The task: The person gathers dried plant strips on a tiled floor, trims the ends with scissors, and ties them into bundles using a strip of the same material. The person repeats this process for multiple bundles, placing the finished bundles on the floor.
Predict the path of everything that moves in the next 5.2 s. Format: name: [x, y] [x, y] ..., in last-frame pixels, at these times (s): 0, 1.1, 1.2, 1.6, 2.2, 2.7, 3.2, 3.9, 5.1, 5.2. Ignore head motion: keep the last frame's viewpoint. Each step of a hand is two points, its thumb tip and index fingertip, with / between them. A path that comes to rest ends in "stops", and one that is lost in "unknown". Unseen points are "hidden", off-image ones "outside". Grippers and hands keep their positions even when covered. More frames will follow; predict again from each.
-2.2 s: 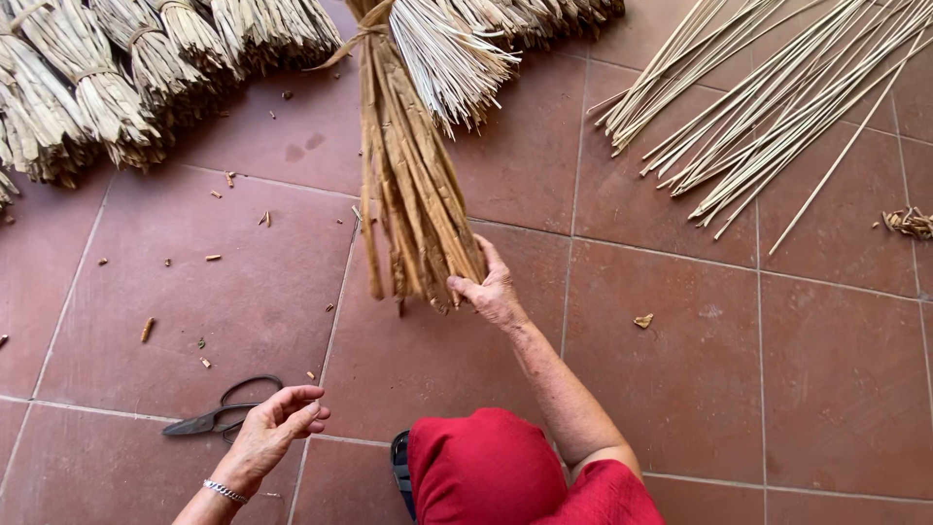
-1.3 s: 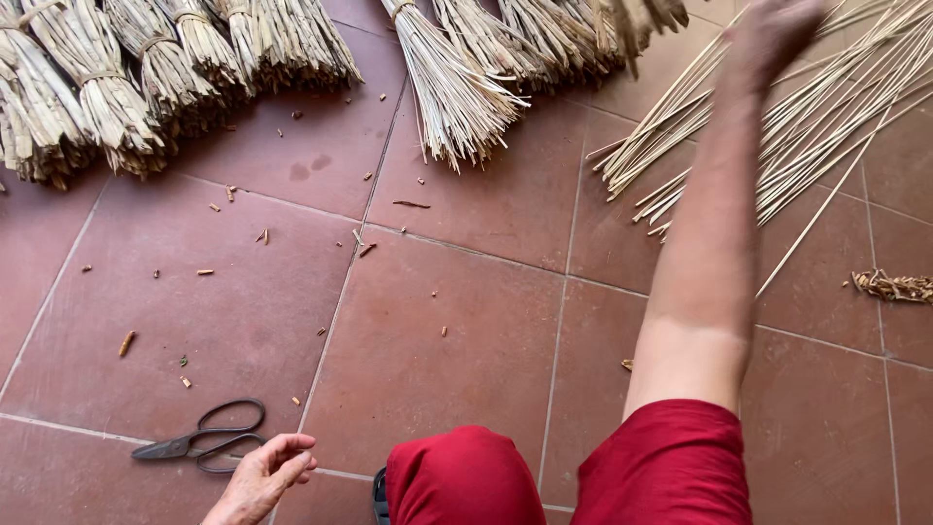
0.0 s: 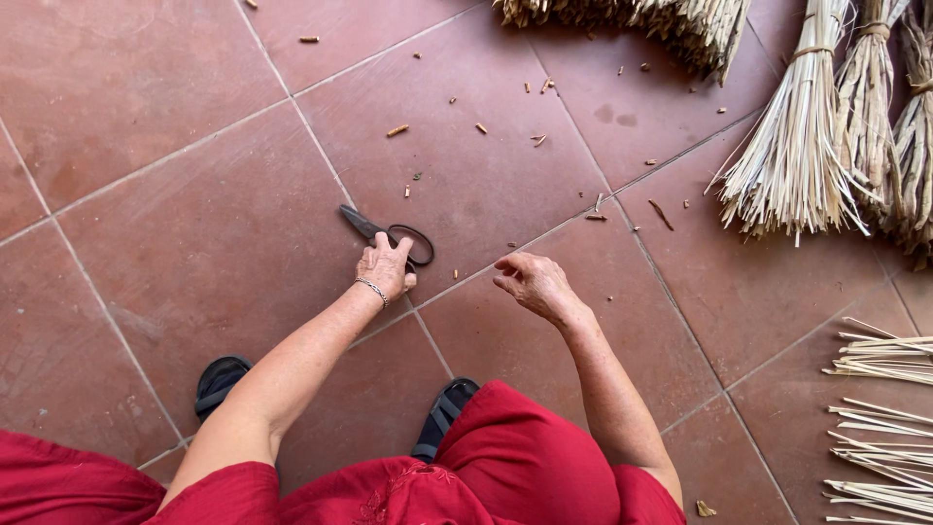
black metal scissors: [385, 238] [295, 217] stops
dark twisted bundle with two ties: outside outside outside outside outside outside [571, 28] [558, 45] [565, 32] [563, 40]
pale flared bundle of dried strips: outside outside outside outside outside outside [620, 34] [607, 54] [601, 59] [600, 65]
slim long bundle of dried strips: outside outside outside outside outside outside [674, 15] [670, 19] [651, 83] [655, 86]
thick bundle with long loose ends: [725, 16] [725, 16] [725, 16] [725, 16] [725, 16] [725, 16] [706, 61] [706, 74] [697, 121] [699, 121]
left hand: [411, 280]/[409, 243] [316, 130]/[320, 110] [284, 112]/[285, 92] [196, 142]/[198, 127] [400, 241]/[407, 184] [392, 253]/[404, 186] [389, 242]/[400, 180] [389, 246]/[400, 182] [566, 130]/[545, 120] [540, 148]/[531, 148]
right hand: [498, 280]/[500, 267] [477, 212]/[486, 189] [445, 180]/[455, 145] [493, 157]/[516, 109] [592, 23]/outside [637, 9]/[650, 9] [568, 156]/[591, 136] [619, 66]/[666, 40] [594, 183]/[622, 185] [597, 184]/[632, 181]

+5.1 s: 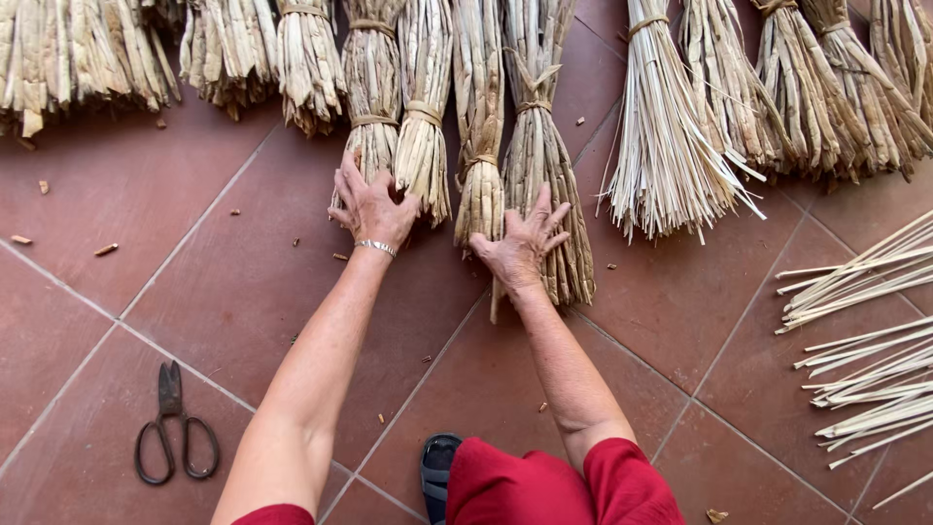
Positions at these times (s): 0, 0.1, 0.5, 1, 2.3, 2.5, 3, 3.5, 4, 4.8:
dark twisted bundle with two ties: [373, 90] [373, 101] [377, 114] [380, 136] [432, 265] [444, 276] [621, 369] [623, 363] [618, 361] [667, 319]
pale flared bundle of dried strips: [424, 102] [424, 111] [429, 112] [433, 143] [381, 225] [383, 224] [617, 287] [627, 290] [576, 282] [649, 253]
slim long bundle of dried strips: [480, 117] [484, 119] [479, 151] [494, 144] [530, 212] [537, 225] [809, 429] [745, 504] [719, 477] [719, 477]
thick bundle with long loose ends: [541, 139] [542, 139] [542, 142] [548, 140] [478, 212] [489, 214] [715, 368] [671, 381] stops
left hand: [421, 187]/[396, 185] [404, 217]/[395, 221] [433, 225]/[404, 208] [420, 244]/[400, 230] [419, 354]/[375, 300] [437, 373]/[405, 318] [532, 435]/[546, 335] [520, 348]/[547, 300] [489, 428]/[509, 358] [514, 300]/[510, 252]
right hand: [470, 234]/[499, 223] [472, 236]/[506, 215] [477, 265]/[528, 215] [494, 245]/[517, 231] [499, 316]/[529, 266] [509, 334]/[524, 283] [606, 482]/[637, 433] [613, 485]/[627, 484] [628, 448]/[676, 451] [574, 321]/[586, 310]

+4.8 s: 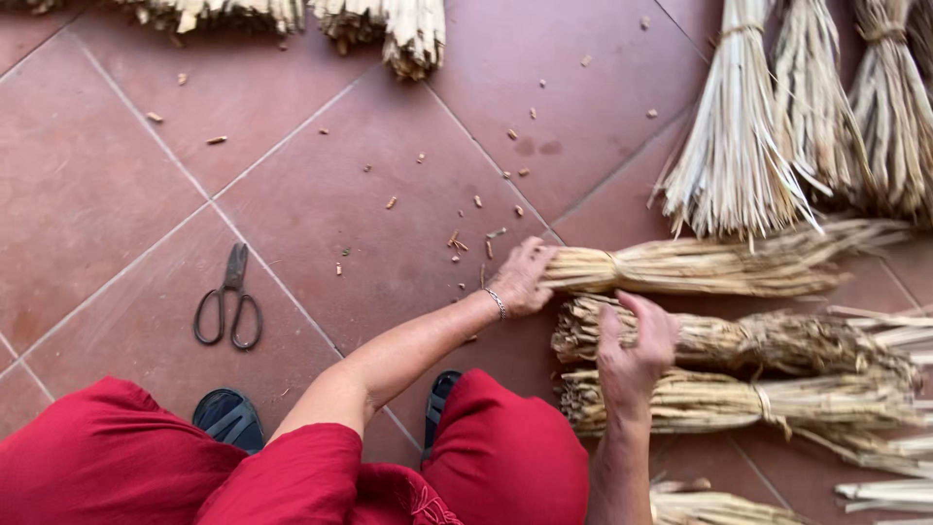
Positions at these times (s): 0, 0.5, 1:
left hand: [553, 287]/[559, 240] [454, 114]/[422, 28] [402, 53]/outside
right hand: [608, 311]/[622, 302] [479, 250]/[517, 184] [481, 272]/[520, 208]

